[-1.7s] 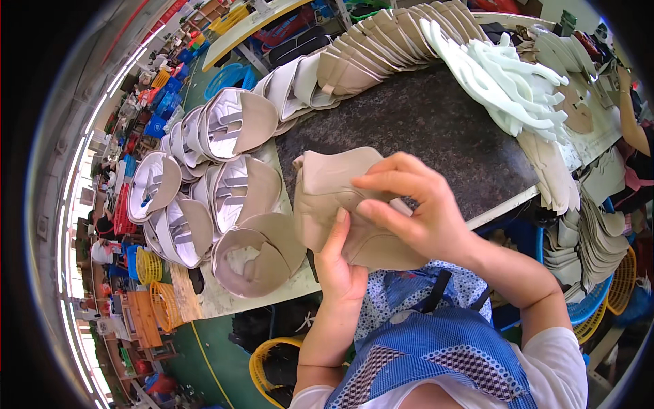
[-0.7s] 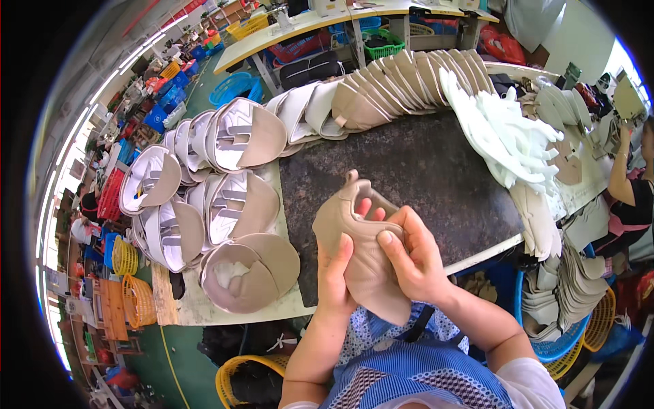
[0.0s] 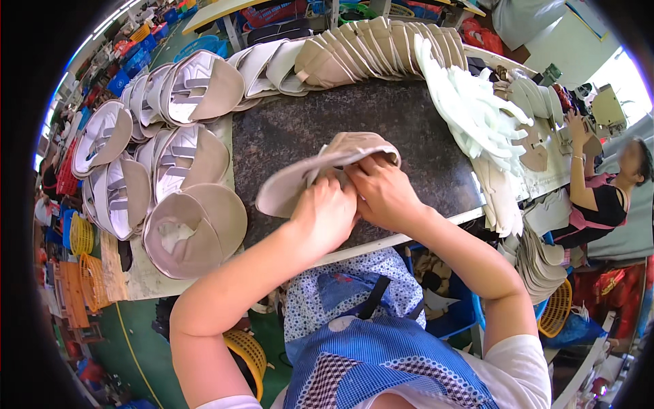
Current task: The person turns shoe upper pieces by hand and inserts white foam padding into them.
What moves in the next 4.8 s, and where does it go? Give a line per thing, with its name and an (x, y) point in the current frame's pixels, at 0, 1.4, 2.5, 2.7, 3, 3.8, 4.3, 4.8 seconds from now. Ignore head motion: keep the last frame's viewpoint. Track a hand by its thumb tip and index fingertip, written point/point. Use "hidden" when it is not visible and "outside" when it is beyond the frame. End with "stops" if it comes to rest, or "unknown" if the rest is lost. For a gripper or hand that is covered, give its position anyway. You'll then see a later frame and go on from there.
beige shoe upper: (327, 169) (300, 193) (298, 200) (305, 197) (312, 192) (395, 132) (384, 148) (378, 152)
left hand: (349, 212)/(341, 187) (316, 221)/(303, 174) (288, 262)/(302, 238) (302, 271)/(305, 235) (305, 245)/(313, 204) (361, 191)/(362, 176) (367, 178)/(373, 163) (297, 177)/(327, 158)
right hand: (355, 194)/(353, 176) (332, 220)/(322, 190) (321, 226)/(317, 212) (332, 259)/(307, 231) (395, 221)/(389, 204) (404, 174)/(389, 156) (403, 163)/(400, 159) (354, 204)/(364, 202)

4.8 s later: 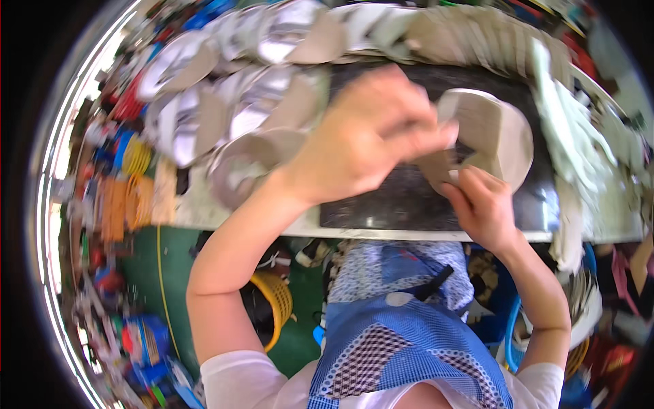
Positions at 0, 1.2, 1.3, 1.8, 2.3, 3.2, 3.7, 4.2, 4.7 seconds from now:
beige shoe upper: (480, 143) (255, 157) stops
beige shoe upper: (194, 123) (121, 188) (120, 185) (433, 114) (422, 135) (422, 135) (433, 136) (431, 176) (431, 176)
stack of white-lined shoe uppers: (178, 127) (178, 127) (178, 127) (178, 127) (185, 178) (220, 20) (265, 48) stops
stack of white-lined shoe uppers: (298, 33) (298, 33) (298, 33) (298, 33) (298, 33) (343, 19) (377, 53) stops
bunch of white foam strips: (552, 118) (552, 118) (552, 118) (552, 118) (552, 118) (552, 118) (552, 118) (552, 118) (545, 104)
left hand: (400, 144)/(440, 134) (138, 133)/(127, 120) (153, 100)/(143, 86) (350, 111)/(350, 53) (206, 218)/(188, 194) (182, 96)/(191, 76) (373, 86)/(382, 69) (500, 120)/(495, 110) (536, 106)/(529, 106)
right hand: (446, 187)/(458, 189) (327, 134)/(322, 124) (321, 115)/(315, 105) (423, 90)/(420, 56) (312, 58)/(313, 32) (350, 27)/(353, 30) (436, 91)/(440, 81) (555, 149)/(564, 131) (539, 140)/(549, 135)

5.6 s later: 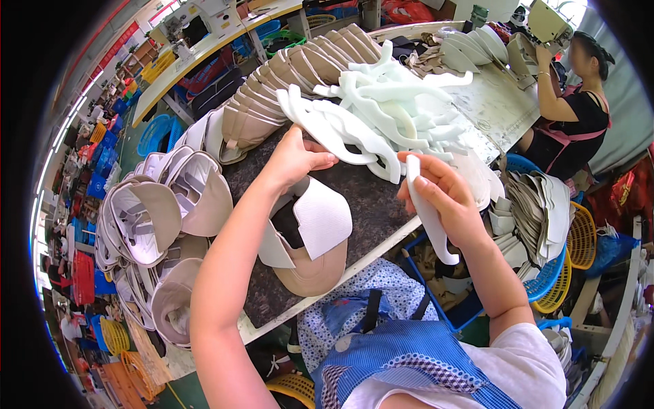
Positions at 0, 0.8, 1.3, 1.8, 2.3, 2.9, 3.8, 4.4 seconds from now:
beige shoe upper: (305, 235) (305, 235) (305, 235) (312, 249) (312, 264) (318, 259) (340, 243) (345, 246)
white foam padding strip: (427, 210) (423, 223) (420, 188) (301, 202) (292, 229) (301, 211) (324, 204) (324, 196)
bunch of white foam strips: (335, 131) (339, 155) (326, 133) stops
left hand: (331, 153)/(318, 127) (344, 186)/(347, 180) (369, 309)/(375, 303) (278, 227)/(262, 203) (274, 250)/(284, 218) (275, 232)/(278, 217) (298, 231)/(299, 209) (316, 214)/(310, 204)
right hand: (416, 179)/(402, 160) (409, 194)/(400, 174) (411, 165)/(394, 152) (278, 207)/(282, 206) (293, 232)/(292, 227) (302, 216)/(311, 203) (329, 206)/(334, 195) (320, 200)/(324, 187)

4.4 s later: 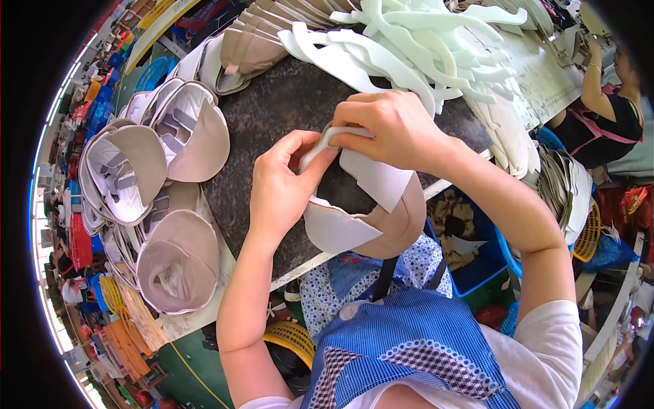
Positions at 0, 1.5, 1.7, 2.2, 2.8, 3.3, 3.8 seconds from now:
beige shoe upper: (366, 199) (362, 184) (362, 182) (368, 190) (184, 226) (242, 188) (236, 177)
white foam padding strip: (345, 135) (323, 144) (321, 142) (324, 143) hidden hidden hidden
left hand: (333, 157)/(325, 144) (306, 172)/(303, 156) (307, 172)/(305, 149) (303, 181)/(310, 157) (148, 256)/(151, 185) (204, 189)/(244, 160) (212, 233)/(236, 180)
right hand: (341, 140)/(346, 125) (331, 140)/(331, 129) (329, 139)/(330, 128) (335, 149)/(335, 118) (252, 213)/(233, 163) (305, 138)/(299, 148) (353, 113)/(342, 115)

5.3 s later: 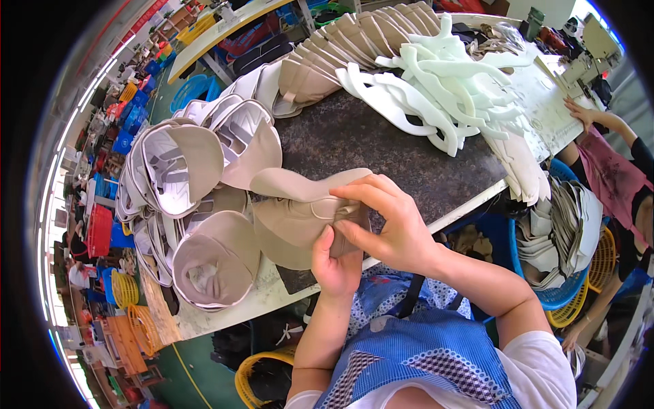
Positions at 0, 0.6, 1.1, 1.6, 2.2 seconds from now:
beige shoe upper: (307, 215) (337, 189) (342, 201) (310, 186) (296, 191)
left hand: (321, 231)/(337, 197) (329, 211)/(350, 191) (311, 212)/(338, 182) (290, 219)/(319, 177) (340, 227)/(316, 185)
right hand: (350, 226)/(342, 195) (376, 237)/(379, 217) (358, 168)/(344, 144) (353, 135)/(345, 140) (350, 189)/(344, 158)

